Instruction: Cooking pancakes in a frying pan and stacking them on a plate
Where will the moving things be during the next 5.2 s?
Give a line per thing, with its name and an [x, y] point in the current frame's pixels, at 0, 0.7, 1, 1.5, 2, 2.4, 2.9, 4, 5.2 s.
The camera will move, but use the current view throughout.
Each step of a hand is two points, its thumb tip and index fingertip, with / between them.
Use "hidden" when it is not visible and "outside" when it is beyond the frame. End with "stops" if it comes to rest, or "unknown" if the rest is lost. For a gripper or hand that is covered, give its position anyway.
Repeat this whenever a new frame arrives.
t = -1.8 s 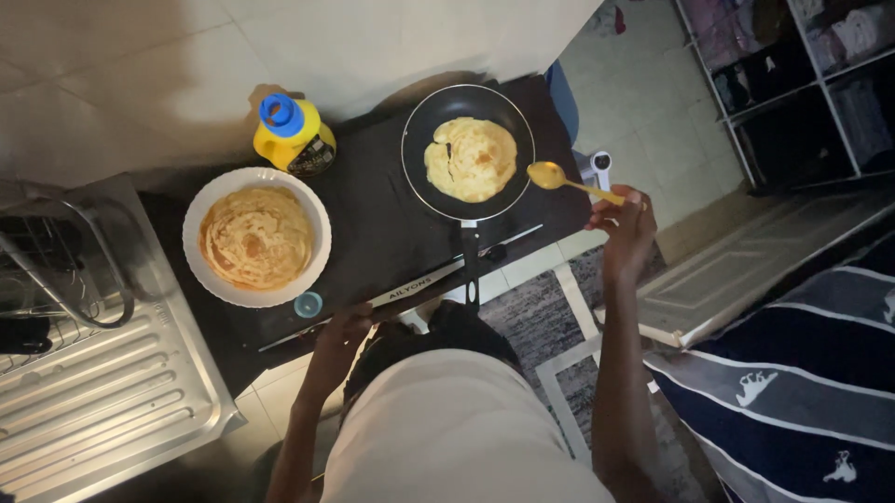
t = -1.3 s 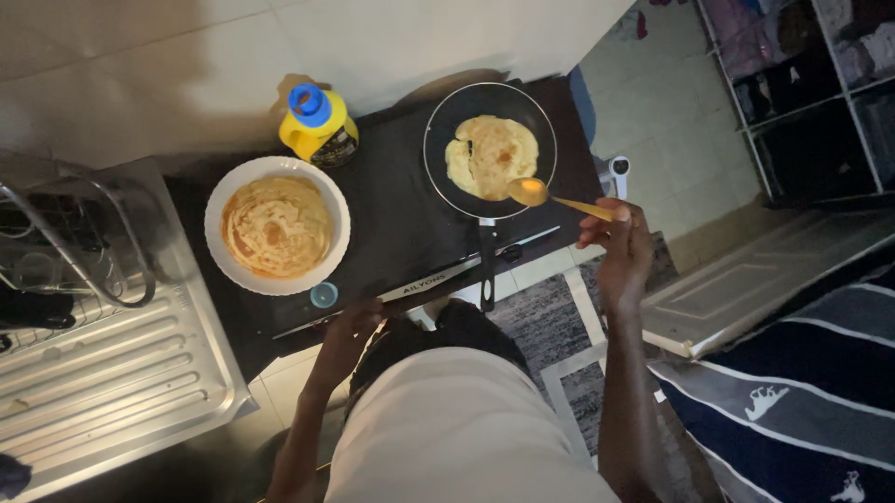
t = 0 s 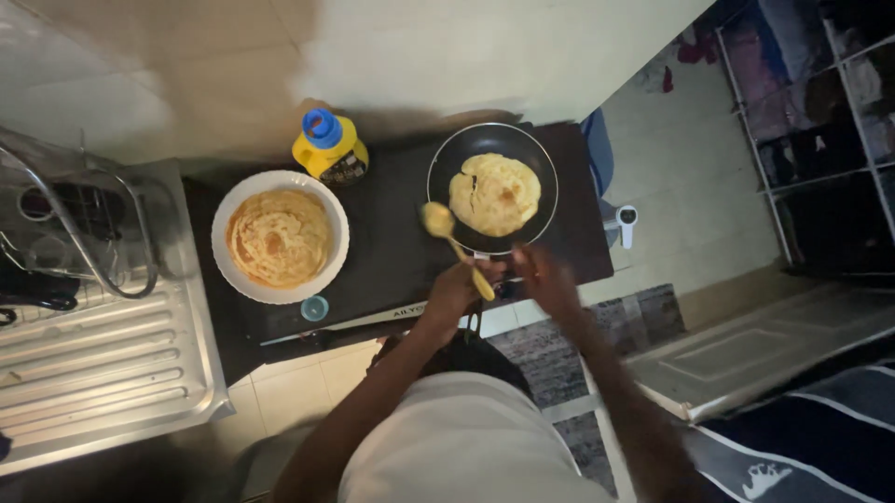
gold spoon: [457, 249] [400, 270] [389, 271] [384, 274] [371, 284] [376, 280] [373, 286] [357, 300] [349, 202]
pale torn pancake: [495, 194] [494, 203] [488, 200] [485, 198] [490, 179] [488, 175] [501, 197] [487, 191] [488, 193]
left hand: [472, 260]/[489, 263] [414, 282]/[437, 287] [405, 283]/[426, 288] [396, 282]/[416, 284] [381, 292]/[404, 295] [389, 290]/[412, 294] [386, 294]/[407, 300] [371, 304]/[394, 307] [321, 365]/[315, 340]
right hand: [513, 258]/[514, 253] [483, 216]/[500, 182] [502, 188]/[494, 160] [488, 224]/[478, 187] [478, 199]/[471, 167] [493, 180]/[476, 157] [516, 194]/[509, 170] [494, 209]/[486, 174] [362, 238]/[363, 250]

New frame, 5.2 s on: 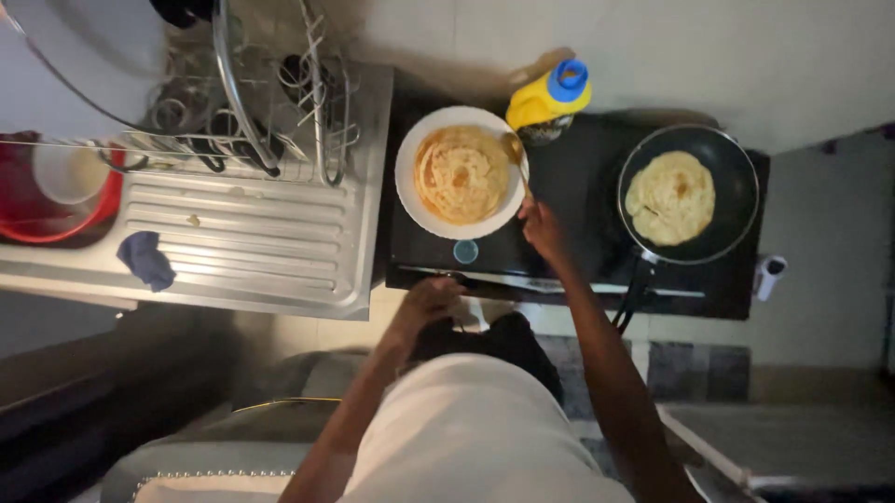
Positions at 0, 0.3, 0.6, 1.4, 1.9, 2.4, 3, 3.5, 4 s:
gold spoon: [523, 170] [517, 189] [510, 194] stops
yellow cooking oil bottle: [547, 103] [547, 103] [547, 103] [552, 109] [596, 133] [436, 247] [65, 386] outside outside
translucent blue bottle cap: [466, 251] [466, 251] [466, 251] [574, 279] [704, 137] [514, 223] [131, 355] outside outside
left hand: [463, 316]/[458, 290] [447, 280]/[445, 272] [438, 245]/[439, 235] [547, 112]/[556, 78] [600, 157]/[591, 116] [460, 249]/[465, 202] [71, 384]/[121, 329] outside/[5, 420] outside
right hand: [531, 209]/[524, 221] [527, 219]/[523, 233] [472, 266]/[498, 251] [558, 285]/[585, 270] [668, 172]/[718, 113] [523, 252]/[493, 209] [143, 369]/[86, 302] [20, 491]/outside outside

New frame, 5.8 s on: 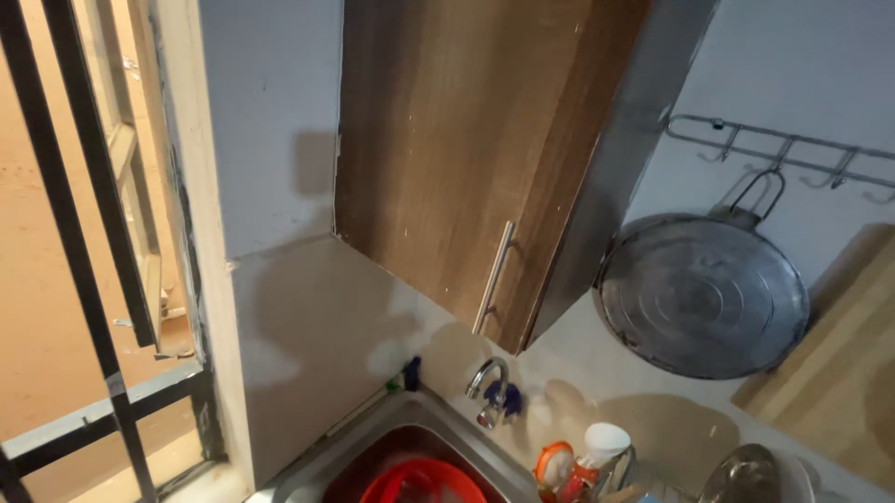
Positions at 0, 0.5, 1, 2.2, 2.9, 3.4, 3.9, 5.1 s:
wooden cabinet door: [468, 147] [454, 137] [214, 135] hidden [435, 147] [448, 250] hidden hidden
left hand: [539, 427]/[521, 385] [433, 280]/[420, 235] [26, 277]/[101, 236] unknown

